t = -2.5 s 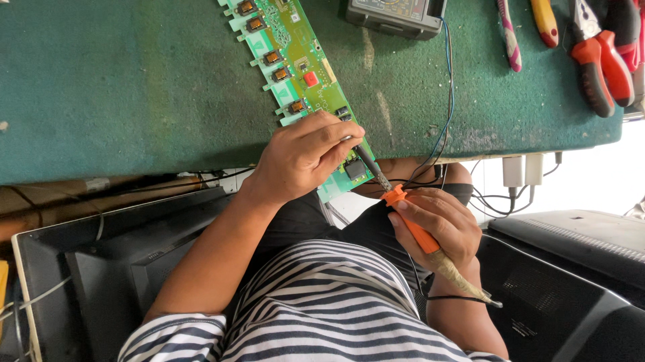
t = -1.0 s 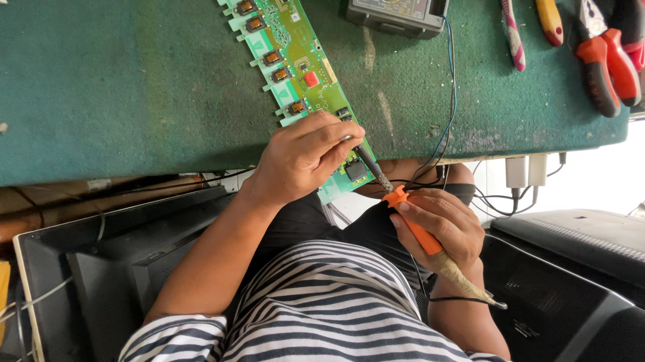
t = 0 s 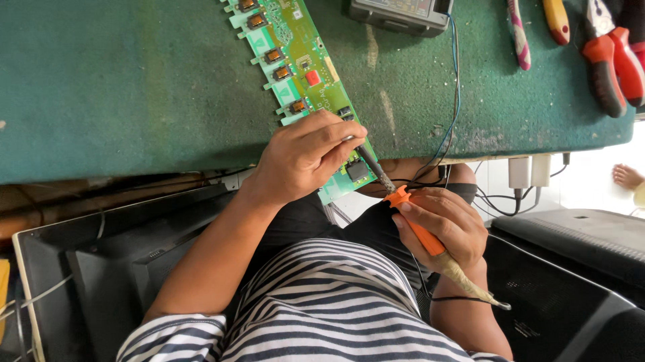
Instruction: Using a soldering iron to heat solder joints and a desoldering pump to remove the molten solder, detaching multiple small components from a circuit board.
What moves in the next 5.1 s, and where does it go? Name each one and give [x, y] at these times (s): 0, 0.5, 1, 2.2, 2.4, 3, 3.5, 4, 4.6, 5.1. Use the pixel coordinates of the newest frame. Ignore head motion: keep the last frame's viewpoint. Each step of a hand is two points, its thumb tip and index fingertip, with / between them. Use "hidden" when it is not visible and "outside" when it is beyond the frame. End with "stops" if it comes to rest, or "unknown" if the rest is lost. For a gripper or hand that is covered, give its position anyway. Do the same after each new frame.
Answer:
orange soldering iron: [411, 212] [412, 213] [412, 212] [425, 212] [420, 208] [419, 208] [420, 208] [420, 208] [411, 214] [411, 213]
right hand: [397, 216]/[402, 206] [397, 216]/[402, 207] [399, 215]/[402, 207] [408, 215]/[416, 203] [402, 212]/[411, 200] [401, 213]/[411, 199] [404, 212]/[413, 198] [404, 212]/[412, 201] [395, 216]/[401, 207] [397, 215]/[401, 206]

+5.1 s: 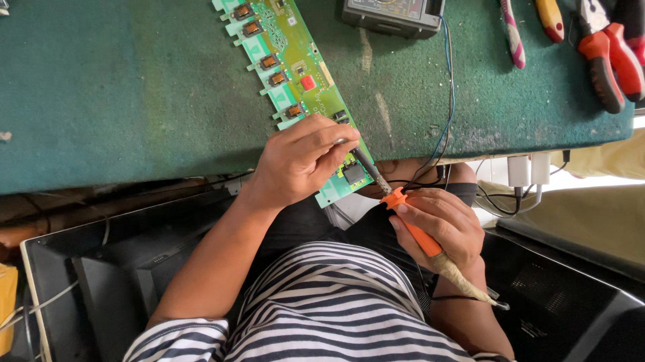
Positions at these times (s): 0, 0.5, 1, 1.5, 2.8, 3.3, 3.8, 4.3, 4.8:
orange soldering iron: [408, 214] [410, 214] [412, 212] [423, 213] [490, 212] [476, 202] [436, 197] stops
left hand: [354, 142]/[359, 135] [350, 139]/[354, 128] [350, 138]/[352, 129] [348, 139]/[352, 129] [345, 139]/[347, 132] stops
right hand: [394, 217]/[397, 207] [395, 216]/[402, 206] [395, 215]/[403, 205] [405, 216]/[416, 206] [487, 207]/[480, 189] [471, 214]/[480, 196] [430, 200]/[438, 192] [425, 199]/[433, 191] [426, 198]/[433, 189]

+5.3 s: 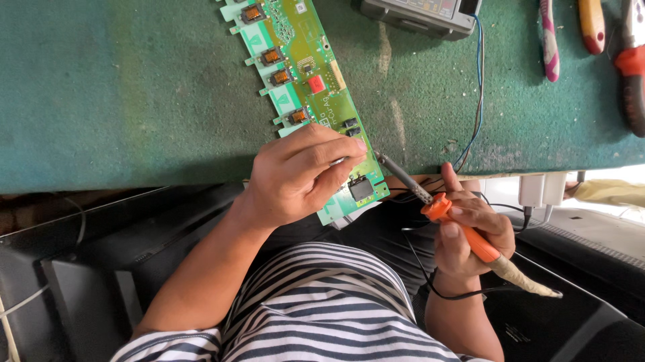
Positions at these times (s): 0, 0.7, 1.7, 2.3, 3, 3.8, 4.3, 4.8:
orange soldering iron: [453, 220] [447, 220] [553, 251] [495, 208] [510, 228] [430, 226] [481, 222] [594, 194]
long green circuit board: [297, 75] [297, 75] [297, 75] [297, 75] [297, 75] [297, 65] [307, 49] [307, 49]
black tweezers: [338, 161] [337, 159] [279, 78] [303, 51] [366, 49] [235, 103] [232, 44] [244, 41]
tiny black electronic component: hidden hidden [337, 118] [356, 72] [399, 81] stops
left hand: [359, 154]/[365, 148] [358, 153]/[363, 149] [303, 105]/[288, 94] [333, 58]/[319, 54] [437, 78]/[438, 59] [246, 133]/[244, 100] [234, 79]/[216, 62] [261, 55]/[248, 22]
right hand: [447, 225]/[453, 215] [440, 222]/[448, 215] [563, 254]/[566, 246] [512, 220]/[505, 207] [525, 235]/[519, 217] [453, 247]/[438, 222] [486, 215]/[490, 214] [593, 205]/[597, 189]

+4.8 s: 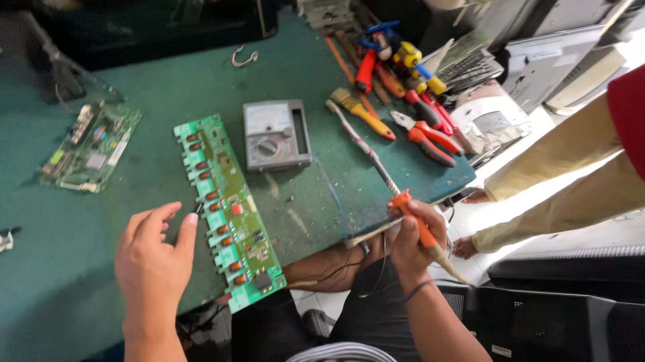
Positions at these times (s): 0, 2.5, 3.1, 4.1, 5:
orange soldering iron: [409, 213] [381, 269] [392, 281] [338, 341] [333, 272]
blue and yellow desoldering pump: hidden [65, 288] [277, 341] [325, 356] [81, 321]
left hand: [188, 219]/[178, 207] [24, 293]/[27, 264] [283, 361]/[278, 336] outside/[326, 330] [88, 359]/[117, 285]
right hand: [409, 219]/[412, 210] [383, 267]/[382, 258] [404, 283]/[397, 271] outside/[335, 337] [330, 272]/[334, 266]

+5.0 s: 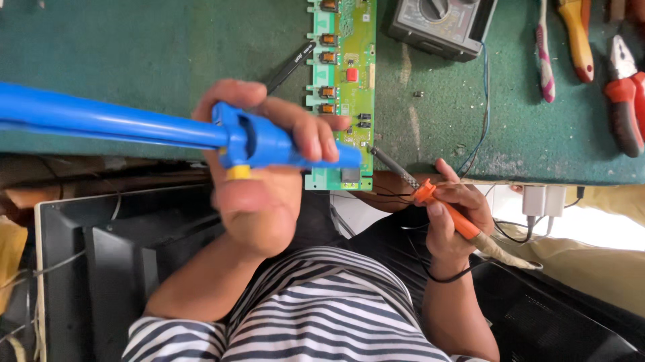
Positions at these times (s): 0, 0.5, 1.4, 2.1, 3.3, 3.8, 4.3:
orange soldering iron: [439, 204] [436, 203] [438, 202] [438, 203] [452, 283] [499, 218] [437, 207]
blue and yellow desoldering pump: [217, 135] [269, 105] [299, 92] [312, 92] [390, 277] [321, 161] [234, 109]
left hand: [233, 201]/[256, 103] [302, 152]/[295, 73] [338, 137]/[326, 64] [354, 137]/[339, 64] [402, 328]/[381, 286] [333, 204]/[336, 151] [252, 150]/[263, 75]
right hand: [439, 202]/[440, 197] [436, 202]/[437, 195] [438, 201]/[439, 196] [439, 199]/[439, 194] [475, 304]/[456, 275] [499, 212]/[505, 216] [437, 206]/[438, 199]

